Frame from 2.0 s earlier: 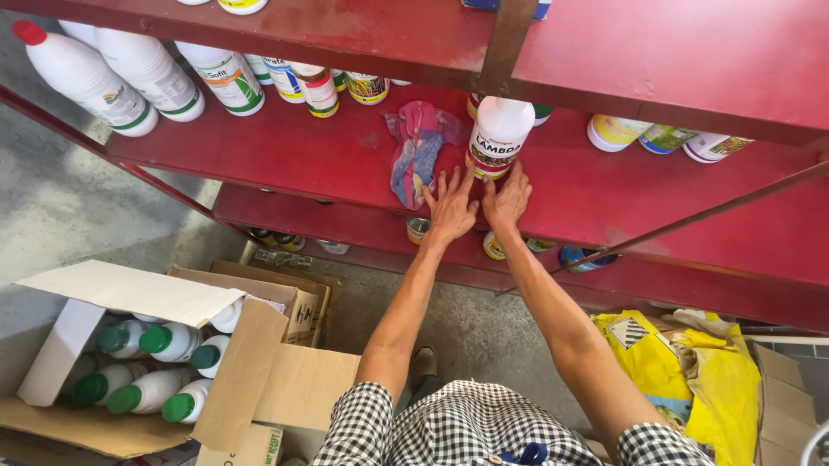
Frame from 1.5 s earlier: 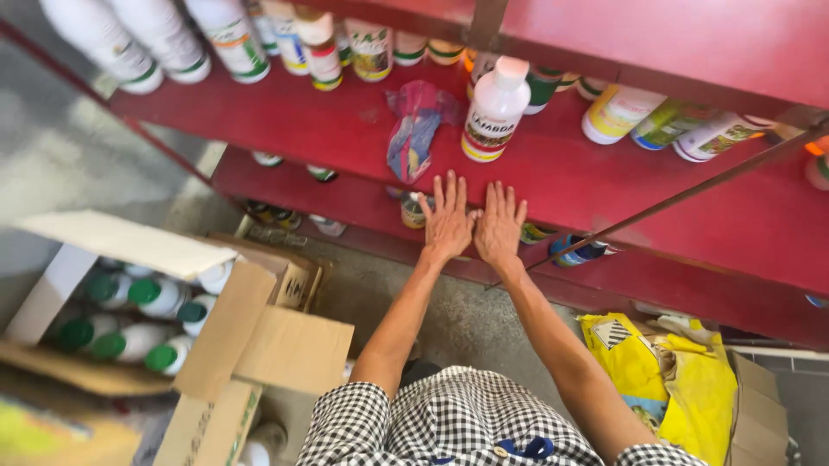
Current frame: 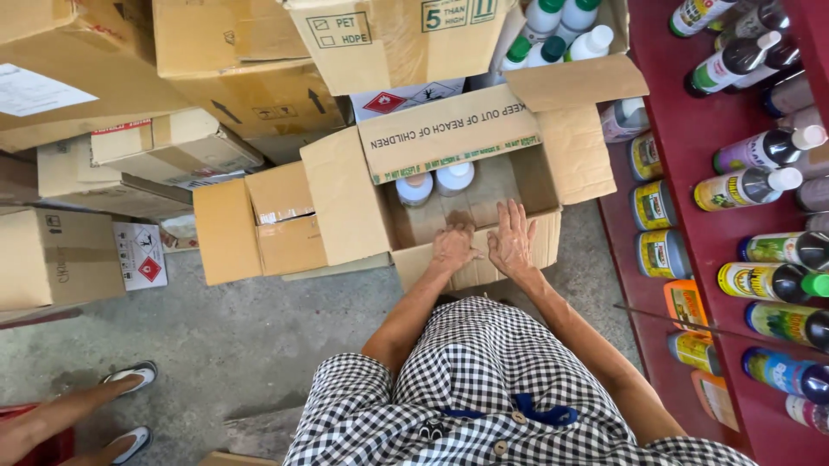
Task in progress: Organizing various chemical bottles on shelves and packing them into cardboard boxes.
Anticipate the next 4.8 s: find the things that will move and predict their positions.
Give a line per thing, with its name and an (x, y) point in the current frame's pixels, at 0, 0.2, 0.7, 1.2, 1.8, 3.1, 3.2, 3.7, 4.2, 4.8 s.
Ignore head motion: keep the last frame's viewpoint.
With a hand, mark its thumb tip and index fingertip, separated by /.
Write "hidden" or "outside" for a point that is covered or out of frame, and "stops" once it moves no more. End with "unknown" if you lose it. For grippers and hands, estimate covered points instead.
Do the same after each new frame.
white Thor bottle with white cap: (453, 176) (453, 176) (453, 176) (453, 176) (433, 192) (540, 215) (563, 222) (728, 309) outside outside
open cardboard box printed KEEP OUT OF REACH OF CHILDREN: (464, 188) (464, 188) (465, 191) (455, 184) (449, 192) (428, 187) stops
left hand: (483, 259)/(470, 228) (475, 251)/(470, 228) (442, 171)/(441, 162) (402, 109)/(412, 103) (402, 141)/(405, 132) (505, 195)/(529, 197) (530, 199)/(553, 202) (690, 259)/(696, 277) (770, 298)/(776, 320) outside
right hand: (492, 237)/(501, 202) (481, 234)/(488, 199) (483, 204)/(491, 184) (455, 203)/(466, 169) (434, 205)/(437, 178) (546, 229)/(583, 201) (563, 244)/(615, 209) (707, 324)/(804, 327) (825, 354)/outside outside

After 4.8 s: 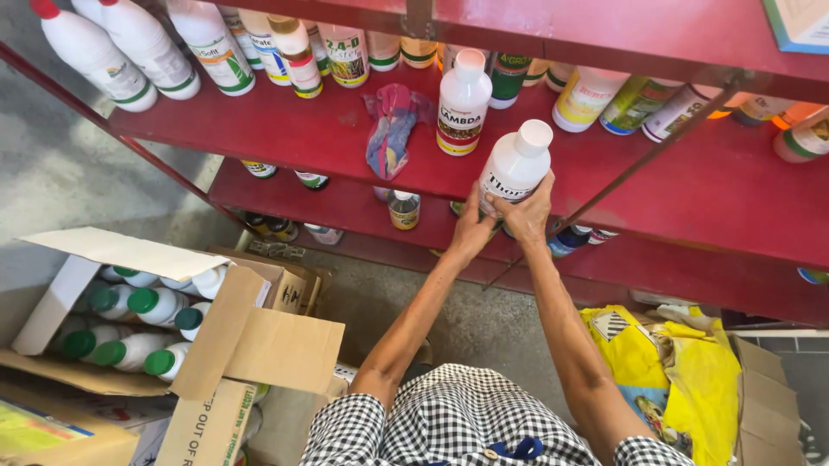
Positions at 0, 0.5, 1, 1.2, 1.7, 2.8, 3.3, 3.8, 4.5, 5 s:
white Thor bottle with white cap: (514, 170) (493, 152) (460, 145) (461, 135) (463, 120) (448, 117) stops
left hand: (496, 208)/(474, 181) (475, 206)/(455, 166) (441, 187)/(421, 157) (437, 175)/(420, 147) (442, 165)/(420, 131) (454, 190)/(428, 151) (464, 311)/(447, 280) (403, 380)/(370, 368) outside outside
right hand: (488, 194)/(538, 161) (467, 175)/(512, 139) (433, 168)/(479, 134) (432, 159)/(479, 126) (449, 156)/(481, 119) (458, 164)/(474, 140) (454, 313)/(457, 280) (397, 389)/(385, 352) outside/(260, 465) outside

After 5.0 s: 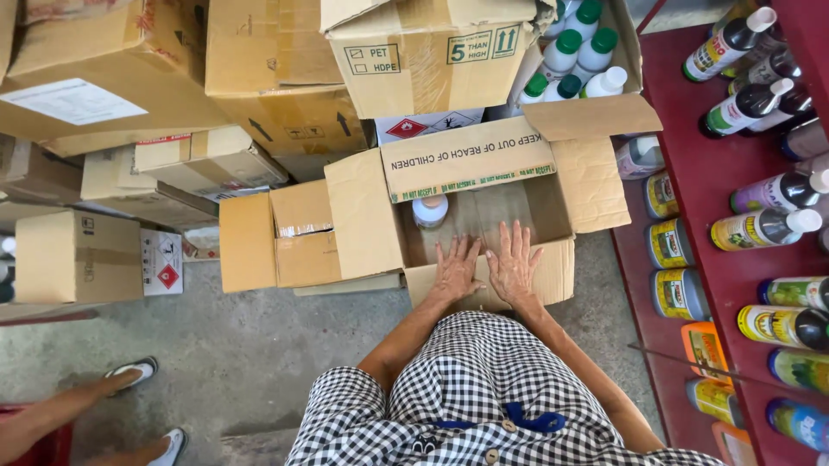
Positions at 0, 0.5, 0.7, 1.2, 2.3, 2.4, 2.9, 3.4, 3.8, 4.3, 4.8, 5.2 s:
white 2,4-D bottle with tan cap: (430, 210) (430, 210) (430, 210) (430, 210) (430, 210) (430, 210) (422, 205) (424, 225) (439, 186) (426, 204) (479, 247) (574, 318)
open cardboard box printed KEEP OUT OF REACH OF CHILDREN: (477, 207) (477, 207) (477, 207) (477, 207) (481, 201) (481, 201) (478, 201) (482, 214) (459, 210) stops
left hand: (485, 289)/(478, 238) (482, 289)/(473, 253) (476, 256)/(464, 237) (456, 242)/(444, 226) (396, 152)/(408, 158) (389, 142)/(405, 152) (381, 144)/(396, 157) (377, 152)/(390, 164) (394, 168)/(413, 176) (394, 185)/(428, 185) (447, 224)/(476, 225) (545, 285)/(578, 290)
right hand: (488, 252)/(505, 222) (480, 247)/(491, 216) (479, 247)/(491, 215) (475, 239)/(486, 206) (450, 242)/(468, 214) (447, 241)/(465, 212) (415, 215)/(432, 181) (416, 222)/(437, 203) (421, 177)/(447, 147) (388, 202)/(410, 156) (447, 273)/(503, 228) (551, 365)/(635, 328)

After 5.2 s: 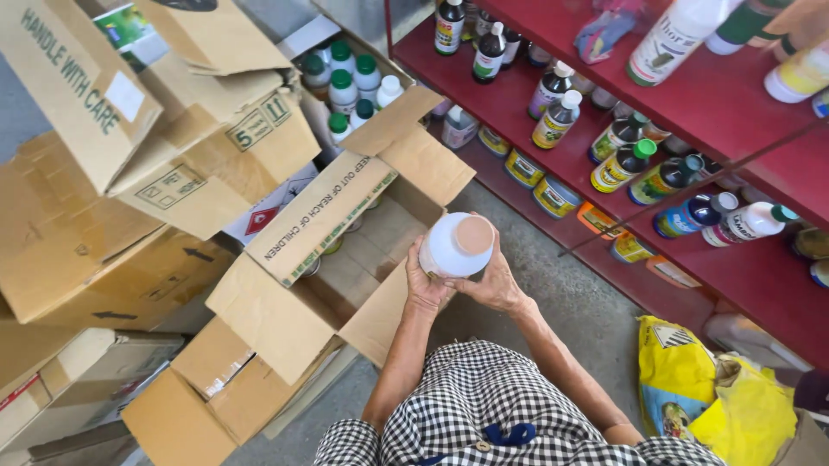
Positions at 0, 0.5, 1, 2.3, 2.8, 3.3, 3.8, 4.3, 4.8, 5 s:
white 2,4-D bottle with tan cap: (456, 246) (550, 236) (601, 186) (610, 94) (596, 7) outside outside outside stops
left hand: (416, 237)/(443, 224) (499, 230)/(520, 232) (541, 186)/(552, 198) (610, 132)/(582, 98) (582, 53)/(559, 9) outside outside (557, 13)/outside (517, 152)/(499, 134) (500, 190)/(478, 173)
right hand: (447, 284)/(476, 216) (544, 262)/(592, 218) (587, 197)/(646, 165) (594, 110)/(646, 71) (576, 18)/outside outside outside (547, 47)/(572, 9) (521, 160)/(530, 126) (501, 192)/(504, 158)

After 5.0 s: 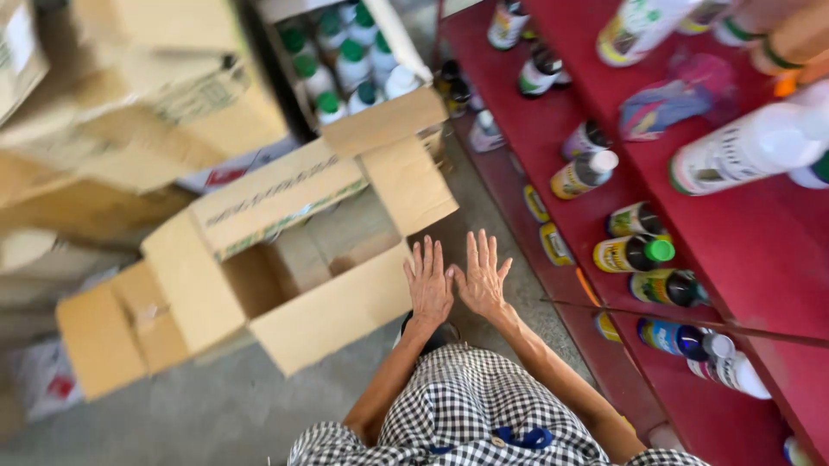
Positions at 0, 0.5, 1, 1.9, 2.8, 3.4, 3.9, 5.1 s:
white bottle with red cap: (259, 225) (259, 225) (259, 225) (259, 225) (259, 225) hidden hidden (292, 238)
open cardboard box printed KEEP OUT OF REACH OF CHILDREN: (304, 246) (304, 246) (304, 246) (290, 214) (271, 223) (246, 205) (287, 210) (257, 224)
left hand: (451, 270)/(435, 242) (383, 300)/(362, 265) (325, 298)/(314, 277) (173, 182)/(169, 166) (159, 172)/(163, 162) (139, 168)/(144, 156) (201, 198)/(204, 189) (271, 223)/(291, 234)
right hand: (453, 270)/(471, 235) (392, 285)/(402, 250) (326, 280)/(325, 235) (286, 245)/(287, 208) (257, 264)/(256, 233) (204, 217)/(214, 191) (226, 214)/(233, 205) (255, 226)/(264, 215)

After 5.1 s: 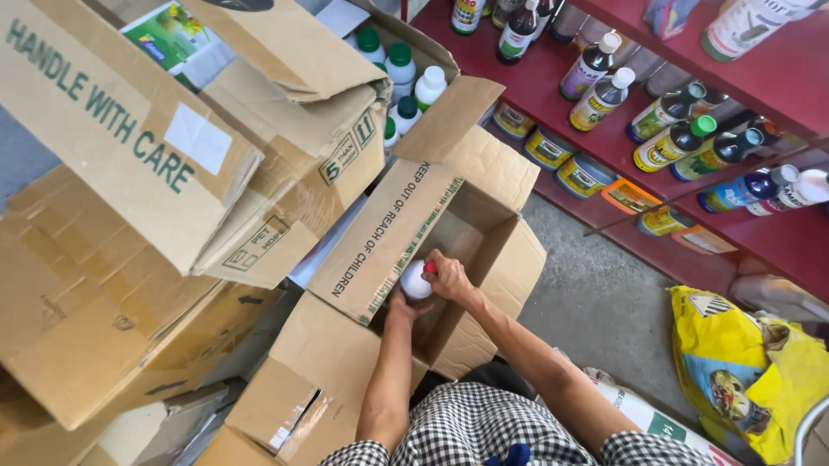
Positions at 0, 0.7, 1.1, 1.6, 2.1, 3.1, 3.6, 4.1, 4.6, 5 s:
white bottle with red cap: (418, 278) (428, 288) (457, 286) (568, 258) (690, 233) (733, 96) (743, 35) outside outside outside
left hand: (398, 272)/(416, 275) (396, 277)/(418, 270) (417, 270)/(433, 259) (511, 241)/(536, 226) (603, 226)/(629, 219) (641, 112)/(650, 102) (656, 74)/(654, 58) (620, 24)/(626, 16) outside outside
right hand: (424, 274)/(429, 259) (438, 297)/(443, 280) (475, 308)/(478, 287) (578, 304)/(600, 234) (687, 271)/(738, 202) (714, 113)/(762, 70) (733, 63)/(777, 1) outside outside outside

